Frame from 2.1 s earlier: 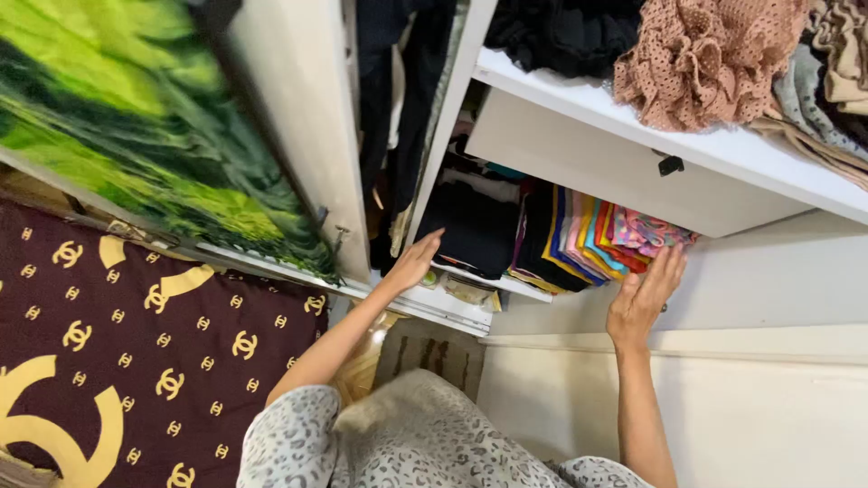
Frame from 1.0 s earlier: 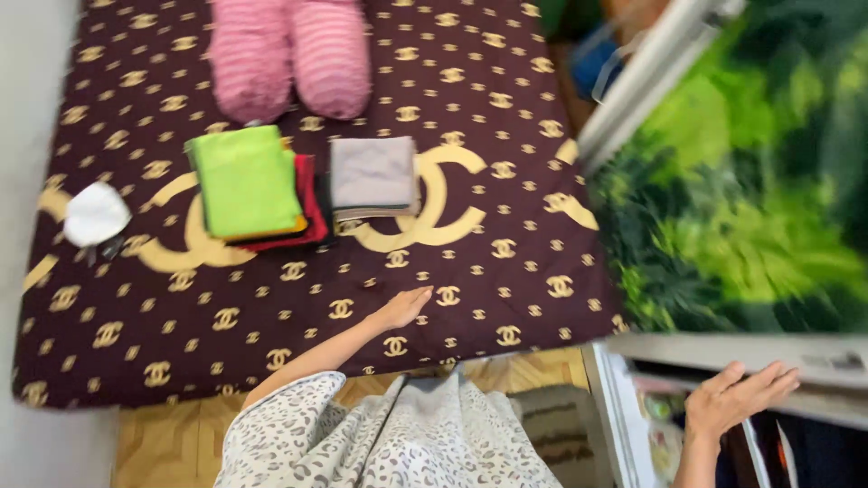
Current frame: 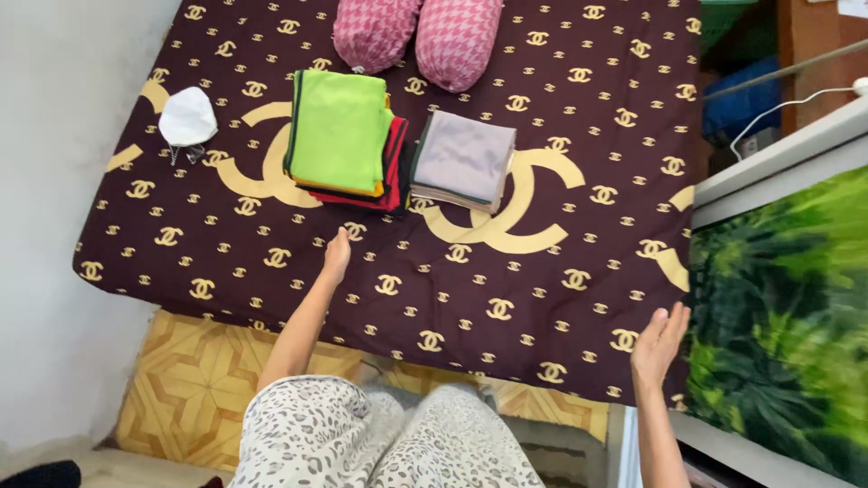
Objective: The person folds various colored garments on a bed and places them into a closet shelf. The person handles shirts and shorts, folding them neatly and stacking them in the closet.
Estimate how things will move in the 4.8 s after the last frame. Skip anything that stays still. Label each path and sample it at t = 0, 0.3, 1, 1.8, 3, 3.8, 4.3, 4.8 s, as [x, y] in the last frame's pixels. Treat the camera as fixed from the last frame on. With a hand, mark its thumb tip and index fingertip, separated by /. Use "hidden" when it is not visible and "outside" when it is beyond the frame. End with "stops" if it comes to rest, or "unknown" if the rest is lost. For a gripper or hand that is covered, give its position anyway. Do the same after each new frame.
stack of folded clothes with lime green shorts on top: [340, 133] [340, 133] [363, 123] [368, 124] [379, 142] [631, 260] [607, 300] [614, 299]
left hand: [342, 226]/[350, 233] [316, 173]/[316, 182] [309, 145]/[324, 170] [312, 140]/[335, 173] [336, 188]/[354, 193] [557, 272]/[566, 258] [541, 320]/[550, 303] [393, 210]/[397, 214]
right hand: [662, 311]/[678, 301] [545, 240]/[548, 240] [419, 168]/[419, 185] [390, 160]/[421, 177] [417, 177]/[437, 186] [649, 320]/[652, 326] [629, 356]/[634, 363] [685, 363]/[696, 373]

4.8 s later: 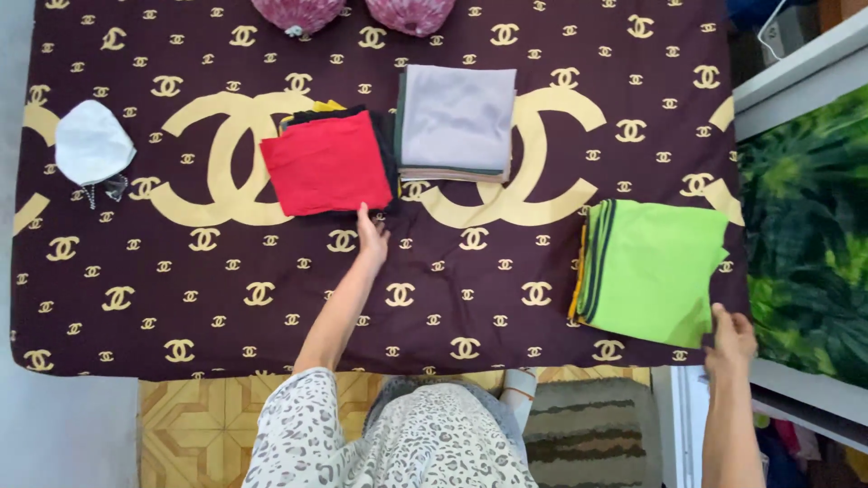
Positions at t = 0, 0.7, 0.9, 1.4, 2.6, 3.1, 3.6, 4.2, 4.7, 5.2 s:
red and black folded garments: [330, 164] [325, 153] [323, 151] [330, 163] [322, 168] [443, 263] [510, 287] [517, 292] [526, 295] [526, 295]
dark gray folded shorts: hidden hidden hidden hidden [166, 122] [166, 122] [350, 163] [326, 272] [337, 281] [337, 281]
yellow folded shorts: [323, 107] [323, 107] [323, 107] [323, 107] [323, 107] [323, 107] [323, 107] [323, 107] [336, 145] [310, 129]
left hand: [362, 205]/[368, 206] [344, 172]/[359, 189] [341, 175]/[355, 190] [337, 182]/[350, 206] [286, 232]/[322, 226] [310, 238]/[337, 240] [339, 191]/[328, 206] [293, 301]/[283, 300] [320, 166]/[296, 164] [335, 154]/[326, 145]
right hand: [718, 303]/[731, 310] [690, 271]/[737, 276] [622, 242]/[671, 232] [429, 186]/[430, 193] [332, 183]/[352, 181] [468, 283]/[488, 269] [540, 311]/[561, 310] [559, 316]/[568, 347] [561, 295]/[568, 306] [552, 285]/[551, 290]

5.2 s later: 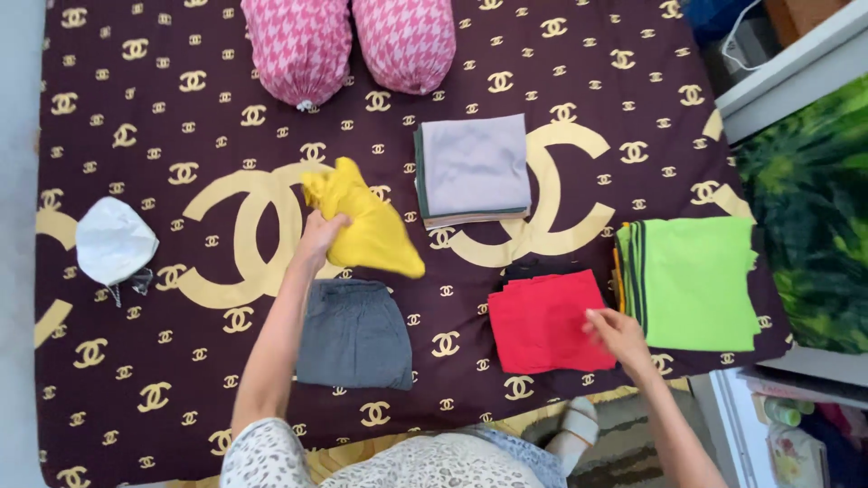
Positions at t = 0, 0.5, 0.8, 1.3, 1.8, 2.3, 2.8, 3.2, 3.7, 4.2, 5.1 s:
yellow folded shorts: [364, 220] [611, 349] [815, 471] outside outside outside outside outside outside outside outside
left hand: [358, 220]/[344, 212] [518, 302]/[516, 264] [713, 414]/[701, 365] outside outside outside outside outside outside outside outside
right hand: [586, 313]/[584, 317] [631, 335]/[562, 335] [773, 414]/[701, 379] outside outside outside outside outside outside outside outside

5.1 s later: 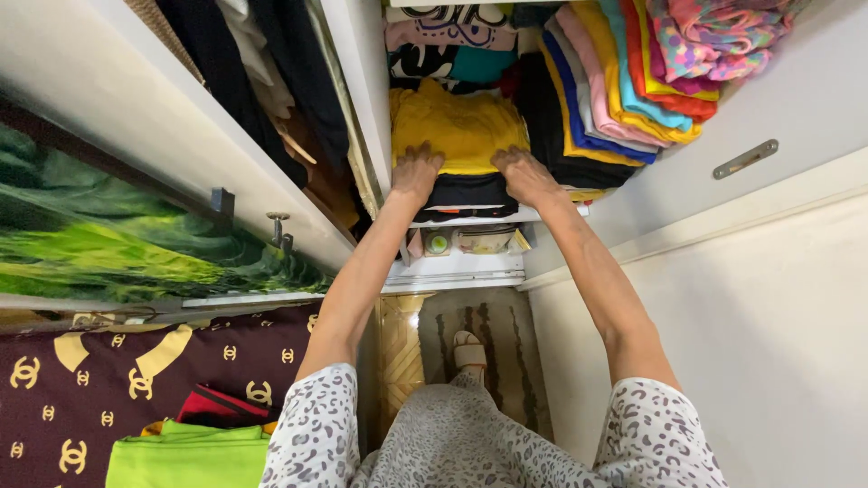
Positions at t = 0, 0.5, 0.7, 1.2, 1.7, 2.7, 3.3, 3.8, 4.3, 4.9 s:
yellow folded shorts: [457, 130] [454, 145] [451, 139] [450, 148] [444, 139] [445, 140] [443, 136] [441, 133] [442, 138] [444, 173]
left hand: [437, 175]/[442, 162] [425, 195]/[444, 165] [416, 194]/[441, 161] [425, 188]/[439, 169] [416, 170]/[435, 158] [422, 150]/[418, 123] [424, 162]/[407, 133] [425, 171]/[402, 143] [422, 194]/[399, 168] [415, 284]/[405, 245]
right hand: [503, 171]/[494, 158] [491, 211]/[485, 165] [494, 193]/[482, 162] [484, 187]/[473, 165] [486, 169]/[474, 155] [482, 129]/[488, 123] [485, 158]/[498, 138] [496, 188]/[505, 159] [497, 163]/[503, 142] [413, 144]/[419, 119]

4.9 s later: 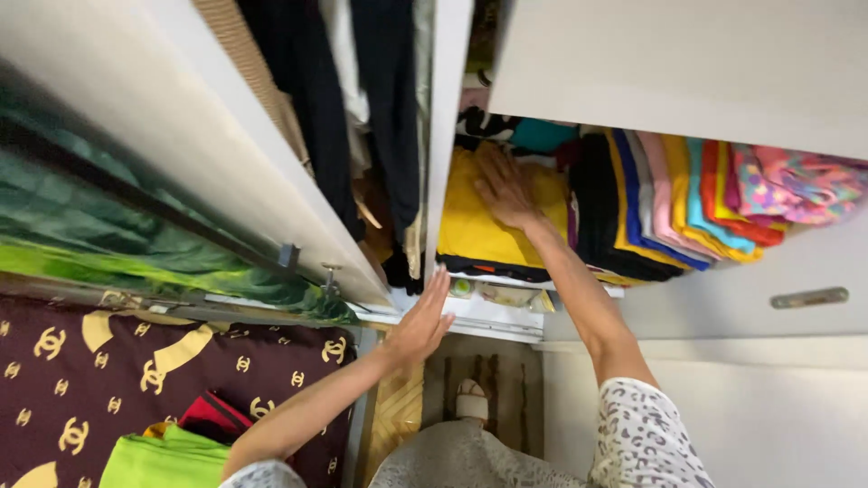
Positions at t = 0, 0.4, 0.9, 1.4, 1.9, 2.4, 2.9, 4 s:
yellow folded shorts: [496, 210] [504, 221] [532, 209] stops
left hand: [453, 316]/[448, 276] [394, 390]/[401, 348] [299, 473]/[293, 432] outside outside outside outside outside
right hand: [471, 177]/[479, 153] [458, 205]/[456, 182] [519, 223]/[533, 213] [494, 294]/[504, 259] [362, 359]/[355, 331] [292, 402]/[280, 376] [291, 374]/[281, 349] [255, 412]/[243, 411]

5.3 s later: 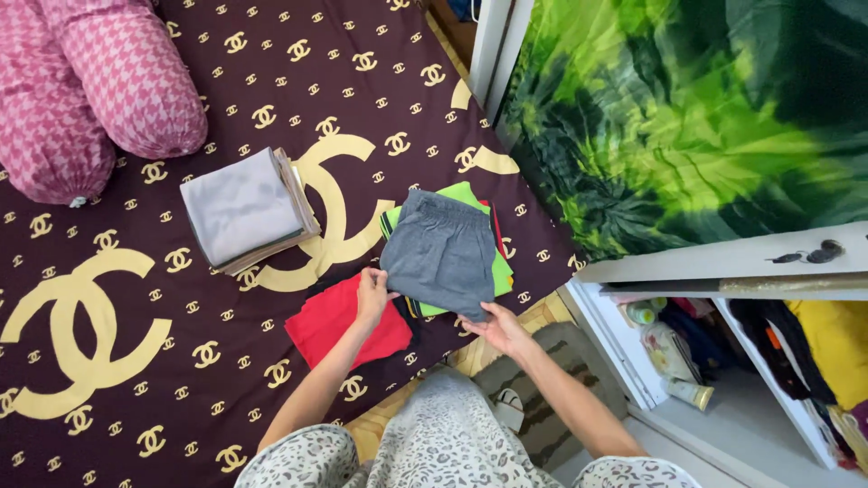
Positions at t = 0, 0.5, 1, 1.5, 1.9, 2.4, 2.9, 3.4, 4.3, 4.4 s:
dark gray folded shorts: [439, 252] [450, 253] [508, 278] [614, 349] [768, 407] outside outside [846, 335] stops
left hand: [381, 271]/[380, 274] [412, 268]/[401, 257] [473, 276]/[475, 255] [599, 341]/[609, 313] [781, 383]/[792, 350] outside outside outside outside outside
right hand: [477, 302]/[478, 305] [487, 298]/[493, 302] [560, 313]/[564, 305] [675, 416]/[680, 393] outside/[860, 482] outside outside outside outside outside

